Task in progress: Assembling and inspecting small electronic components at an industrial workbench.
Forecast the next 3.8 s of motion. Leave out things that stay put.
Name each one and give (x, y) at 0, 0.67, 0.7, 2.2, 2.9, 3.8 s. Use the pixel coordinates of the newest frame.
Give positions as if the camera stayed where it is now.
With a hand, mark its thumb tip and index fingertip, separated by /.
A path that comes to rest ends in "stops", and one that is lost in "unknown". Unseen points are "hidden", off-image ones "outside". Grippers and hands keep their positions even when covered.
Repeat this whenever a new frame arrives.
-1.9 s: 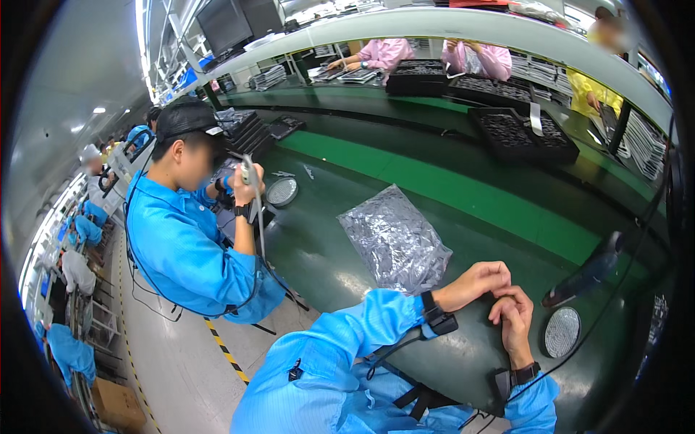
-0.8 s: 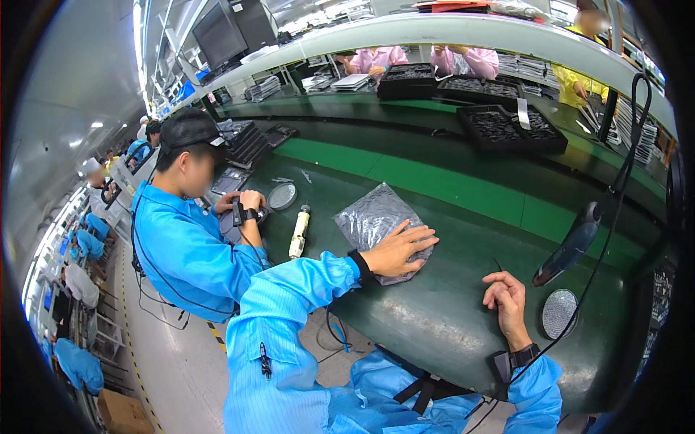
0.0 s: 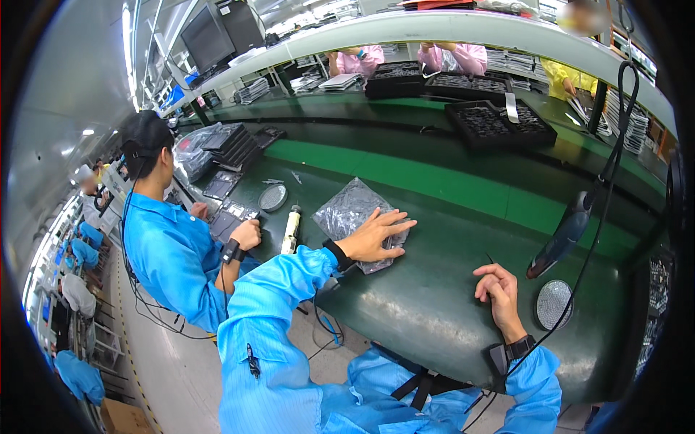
left hand: (401, 254)/(415, 224) (403, 260)/(408, 248) (401, 255)/(405, 244) (476, 273)/(476, 270) (465, 274)/(465, 269) (469, 280)/(472, 272)
right hand: (490, 282)/(479, 278) (489, 282)/(478, 278) (490, 282)/(479, 278) (480, 278)/(482, 274) (472, 279)/(474, 278) (474, 283)/(475, 279)

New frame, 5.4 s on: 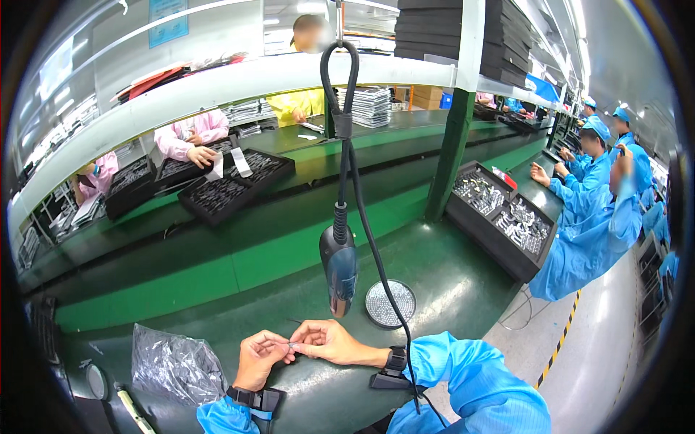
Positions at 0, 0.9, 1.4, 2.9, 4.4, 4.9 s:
tiny silver component: (290, 344) (300, 340) (300, 336) stops
left hand: (288, 348)/(286, 347) (301, 348)/(300, 345) (299, 339)/(298, 337) (300, 338)/(298, 339) (302, 339)/(300, 340) (297, 336)/(297, 335)
right hand: (297, 350)/(293, 346) (307, 344)/(305, 339) (309, 340)/(311, 333) (306, 334)/(307, 333) stops

